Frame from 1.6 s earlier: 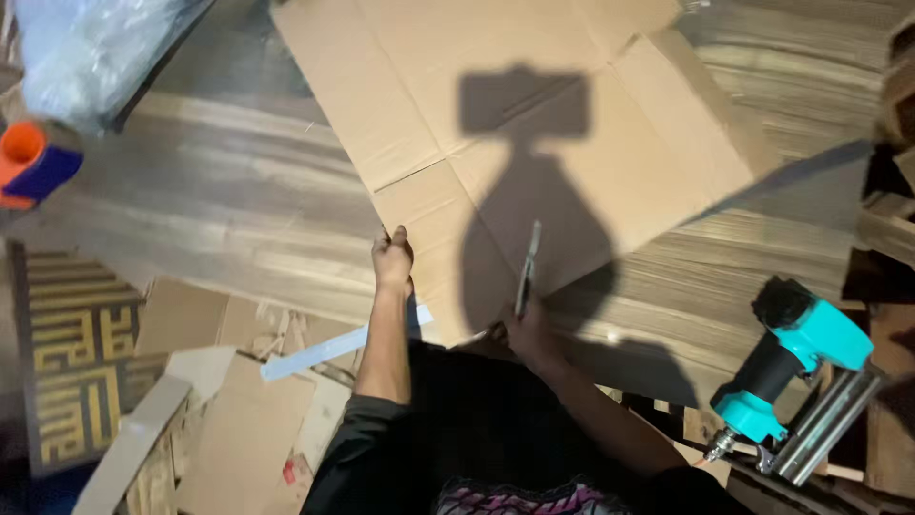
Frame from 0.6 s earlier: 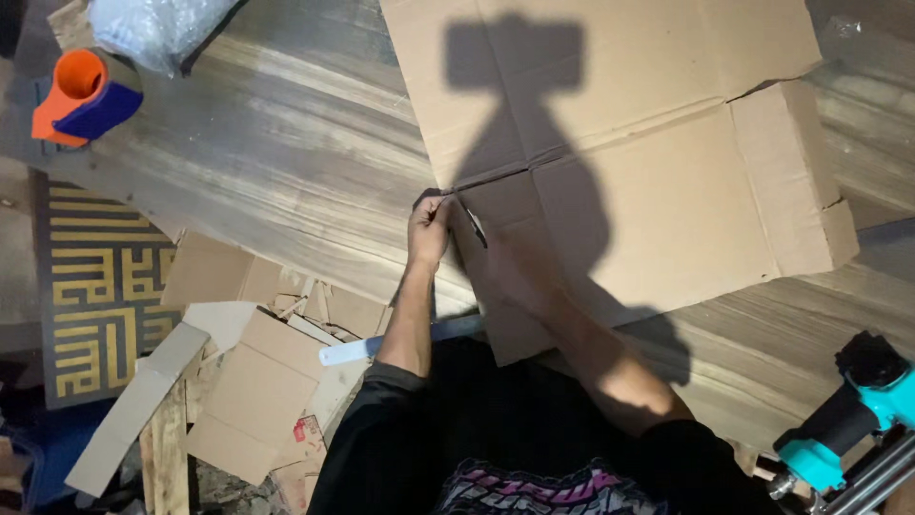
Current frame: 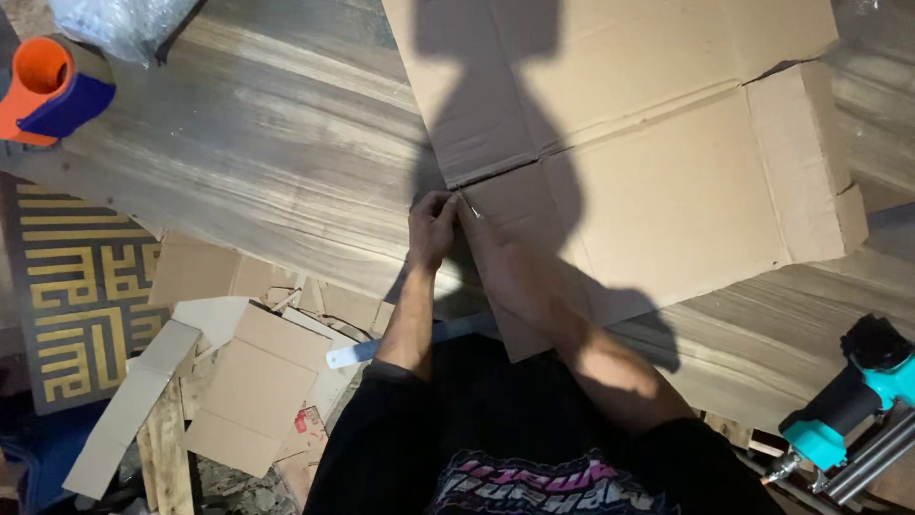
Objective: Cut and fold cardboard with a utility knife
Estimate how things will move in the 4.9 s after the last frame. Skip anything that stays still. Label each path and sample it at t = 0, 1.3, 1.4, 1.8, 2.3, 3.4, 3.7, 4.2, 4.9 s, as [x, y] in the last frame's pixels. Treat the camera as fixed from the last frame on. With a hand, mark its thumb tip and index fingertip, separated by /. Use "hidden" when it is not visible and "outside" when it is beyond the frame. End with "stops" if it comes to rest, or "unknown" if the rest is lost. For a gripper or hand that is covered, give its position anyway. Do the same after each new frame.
large flattened cardboard box: [622, 129] [612, 138] [616, 140] [608, 146] [616, 145] [633, 173] [637, 175] [637, 191] [639, 218]
utility knife: [480, 223] [493, 260] [497, 262] [498, 289] [496, 284] [510, 318] [514, 323] [502, 307] [501, 313]
left hand: [453, 192]/[458, 195] [452, 196]/[458, 202] [454, 200]/[458, 204] [452, 202]/[454, 203] [475, 254]/[478, 271] [477, 286]/[480, 301] [476, 293]/[481, 313] [478, 294]/[481, 312] [487, 292]/[482, 305]
right hand: [488, 250]/[493, 260] [473, 274]/[479, 251] [493, 295]/[489, 264] [470, 257]/[497, 285] [494, 304]/[511, 298] [527, 345]/[534, 331] [508, 331]/[524, 334] [502, 320]/[509, 321] [491, 346]/[504, 342]

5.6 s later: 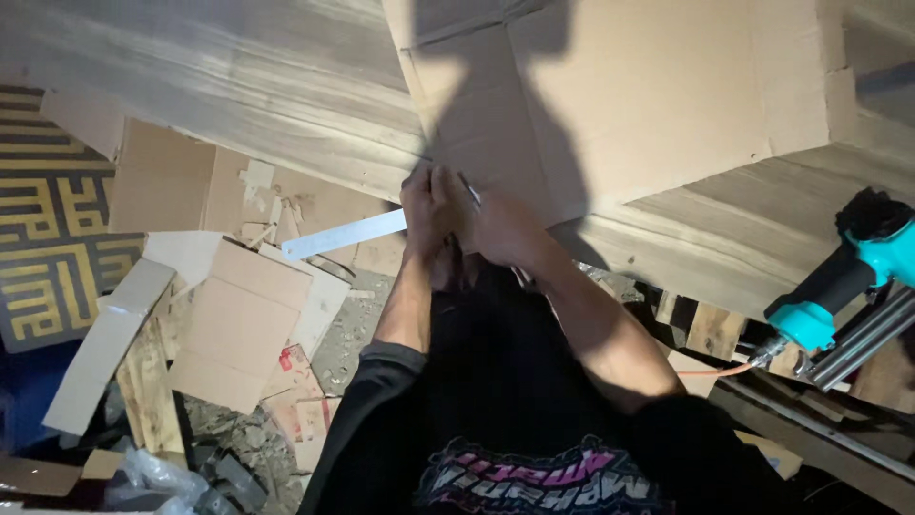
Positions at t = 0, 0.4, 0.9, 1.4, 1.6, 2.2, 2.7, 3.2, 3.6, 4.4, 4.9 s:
large flattened cardboard box: [615, 64] [621, 53] [621, 48] [620, 52] [619, 51] [620, 56] [626, 37] [631, 37] [629, 37] [625, 30] [622, 22]
utility knife: [473, 196] [469, 178] [470, 178] [478, 206] [479, 219] [483, 229] [497, 182] [478, 187] [480, 198] [503, 245] [489, 171]
left hand: [436, 167]/[437, 186] [452, 159]/[455, 180] [454, 154]/[456, 175] [453, 164]/[452, 178] [446, 157]/[452, 172] [461, 189]/[459, 190] [449, 143]/[444, 131] [466, 178]/[457, 134] [465, 174]/[456, 133] [463, 178]/[454, 126] [474, 147]/[472, 145]
right hand: [462, 215]/[473, 222] [471, 204]/[484, 210] [466, 205]/[481, 205] [472, 222]/[482, 237] [476, 235]/[489, 252] [484, 249]/[494, 256] [495, 199]/[506, 207] [484, 219]/[499, 201] [488, 222]/[499, 212] [504, 269]/[514, 268] [482, 178]/[491, 186]

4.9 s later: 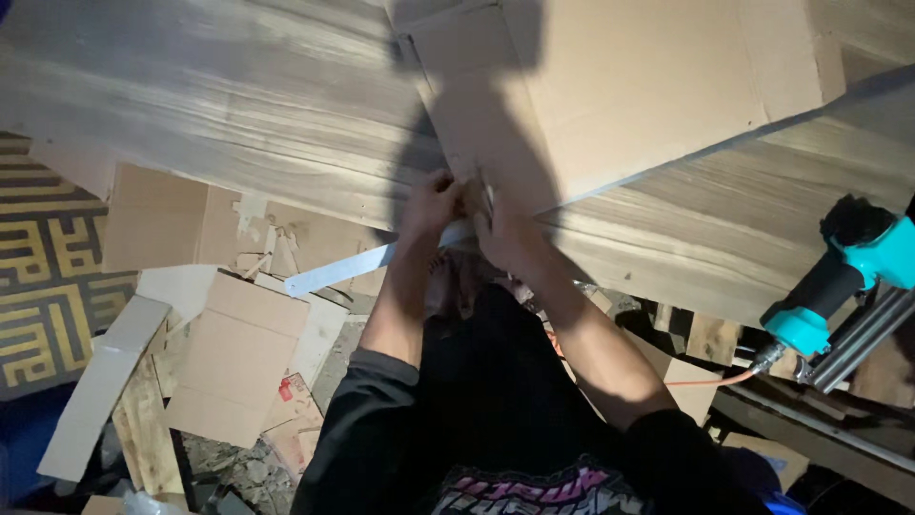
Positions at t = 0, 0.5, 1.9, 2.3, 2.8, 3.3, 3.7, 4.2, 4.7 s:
utility knife: [489, 200] [538, 181] [473, 211] [486, 239] [477, 238] [473, 240] [479, 252] [495, 277] [492, 190]
thin cardboard strip: hidden [448, 134] [424, 126] [425, 130] [421, 136] [415, 136] [404, 133] [366, 134] [392, 134]
left hand: [473, 177]/[470, 175] [482, 187]/[485, 189] [467, 208]/[465, 219] [460, 199]/[462, 211] [459, 206]/[458, 212] [451, 206]/[449, 212] [441, 203]/[445, 212] [418, 194]/[425, 211] [449, 206]/[449, 218]
right hand: [482, 208]/[491, 214] [498, 212]/[522, 173] [464, 219]/[479, 234] [491, 259]/[499, 263] [485, 260]/[491, 257] [482, 260]/[487, 247] [488, 271]/[494, 272] [505, 296]/[512, 300] [464, 207]/[498, 188]

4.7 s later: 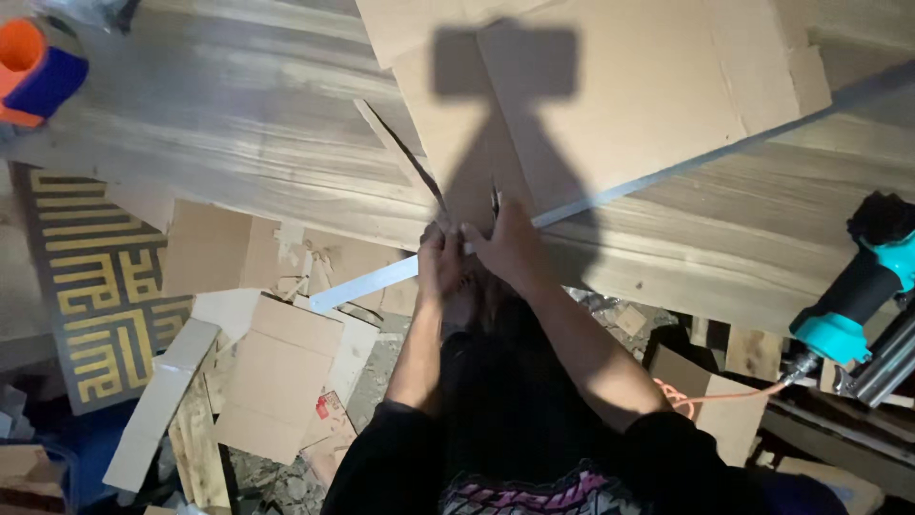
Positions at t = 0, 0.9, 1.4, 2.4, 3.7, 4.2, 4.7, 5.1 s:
large flattened cardboard box: [586, 64] [608, 57] [606, 55] [626, 10] [593, 17] outside outside outside
utility knife: [496, 203] [523, 189] [497, 226] [627, 108] [610, 104] [698, 89] [680, 177] [657, 171]
thin cardboard strip: [402, 157] [478, 285] hidden hidden hidden hidden hidden hidden
left hand: [456, 220]/[458, 232] [474, 310]/[467, 330] [449, 221]/[435, 218] [531, 196]/[518, 179] [464, 180]/[463, 186] [607, 158]/[598, 143] [671, 155]/[624, 141] [601, 155]/[602, 155]
right hand: [468, 221]/[503, 202] [501, 204]/[526, 199] [500, 239]/[512, 233] [639, 128]/[625, 133] [613, 122]/[620, 130] [673, 108]/[678, 110] [663, 181]/[666, 185] [638, 174]/[639, 193]

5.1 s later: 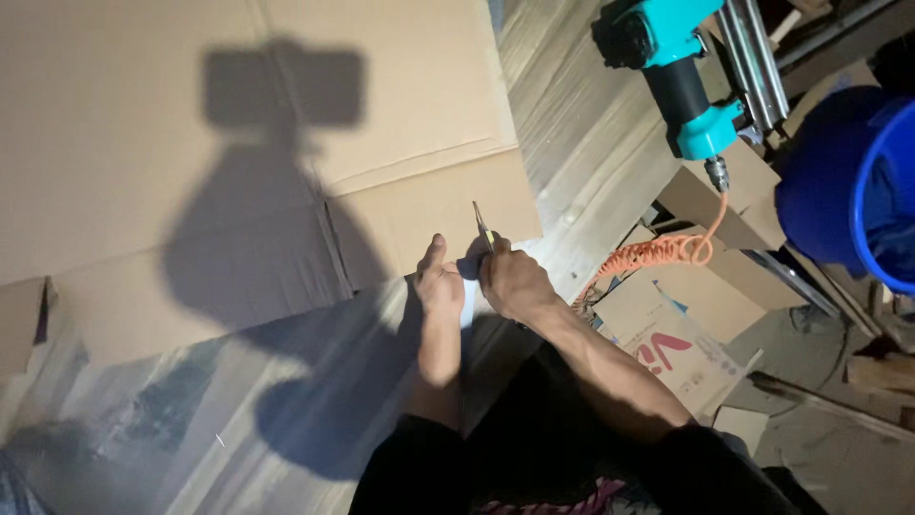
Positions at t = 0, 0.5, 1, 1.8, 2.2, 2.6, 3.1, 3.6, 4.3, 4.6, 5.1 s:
large flattened cardboard box: [229, 129] [241, 136] [242, 133] [247, 132] [240, 135] [232, 127] [211, 179] [214, 208] [185, 225] [179, 226] [174, 229]
utility knife: [486, 237] [485, 224] [484, 226] [495, 261] [498, 280] [541, 298] [576, 297] hidden hidden hidden hidden
left hand: [442, 243]/[443, 241] [444, 245]/[444, 242] [439, 249]/[436, 244] [444, 240]/[435, 235] [447, 243]/[429, 240] [436, 236]/[414, 229] [443, 293]/[417, 277] [432, 299]/[404, 297] [492, 353]/[451, 277] [478, 327]/[449, 276] [464, 290]/[466, 276]
right hand: [483, 262]/[499, 259] [489, 261]/[504, 252] [484, 254]/[496, 256] [501, 289]/[509, 279] [501, 305]/[511, 297] [535, 328]/[547, 323] [578, 308]/[578, 309] [521, 300]/[517, 251] [484, 361]/[472, 323] [492, 330]/[474, 332] [481, 307]/[538, 239]

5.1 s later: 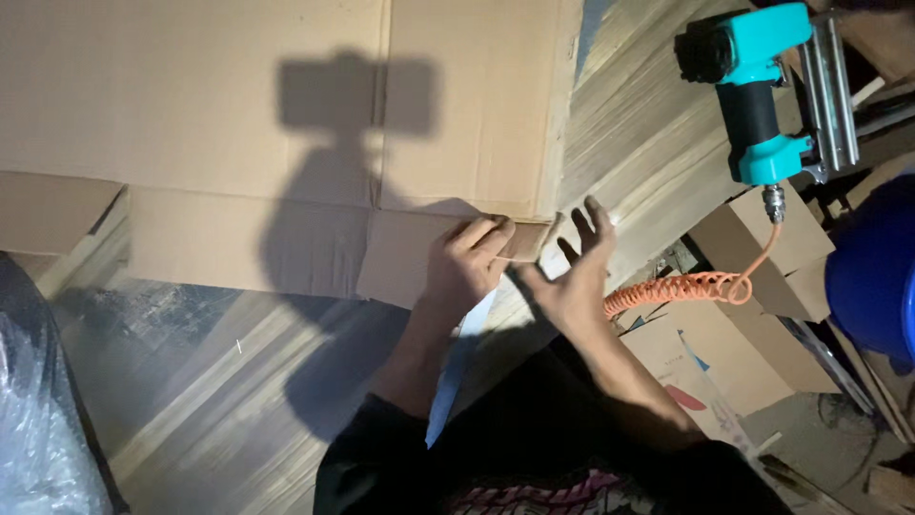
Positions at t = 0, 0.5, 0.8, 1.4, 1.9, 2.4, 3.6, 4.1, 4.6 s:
large flattened cardboard box: [279, 114] [285, 116] [285, 111] [254, 120] [195, 123] [202, 117] [262, 34] [301, 24] [330, 33]
left hand: [512, 241]/[517, 228] [466, 244]/[451, 209] [461, 280]/[440, 200] [459, 284]/[425, 200] [415, 265]/[402, 192] [430, 233]/[414, 212] [365, 158]/[342, 173] [301, 145]/[295, 153] [390, 166]/[380, 134]
right hand: [522, 266]/[593, 209] [459, 272]/[458, 269] [457, 288]/[467, 261] [470, 287]/[465, 245] [436, 274]/[424, 267] [422, 243]/[416, 247] [516, 131]/[523, 150] [516, 128]/[518, 143] [512, 172]/[509, 155]

